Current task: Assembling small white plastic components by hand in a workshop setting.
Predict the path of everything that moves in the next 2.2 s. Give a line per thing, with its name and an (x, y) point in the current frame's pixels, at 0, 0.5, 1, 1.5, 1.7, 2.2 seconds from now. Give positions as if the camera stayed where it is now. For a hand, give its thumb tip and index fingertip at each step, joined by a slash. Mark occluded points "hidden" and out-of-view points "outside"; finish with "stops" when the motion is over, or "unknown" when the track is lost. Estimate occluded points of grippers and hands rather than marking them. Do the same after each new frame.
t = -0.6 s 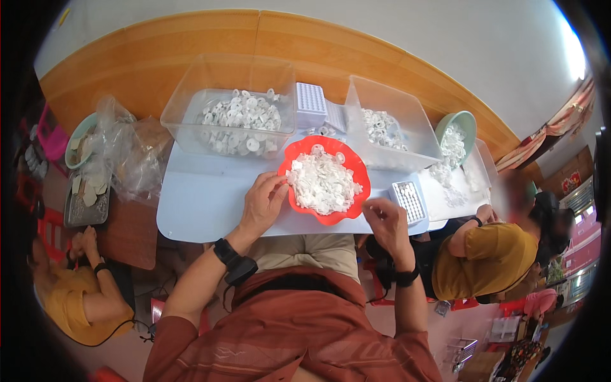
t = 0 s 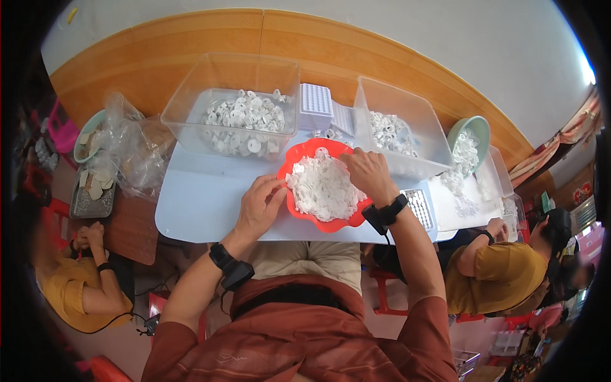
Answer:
round white plastic housing: (348, 166) (353, 170) (336, 208) (336, 217) (336, 221) (338, 222)
small flat white plastic piece: (288, 179) (303, 190) (320, 204) hidden hidden hidden
left hand: (284, 191)/(283, 181) (281, 191)/(277, 179) (318, 220)/(319, 199) (326, 225)/(329, 210) stops
right hand: (355, 165)/(347, 161) (359, 176)/(357, 168) (342, 219)/(343, 203) (338, 228)/(339, 212) (338, 230)/(338, 213) (337, 234)/(342, 217)

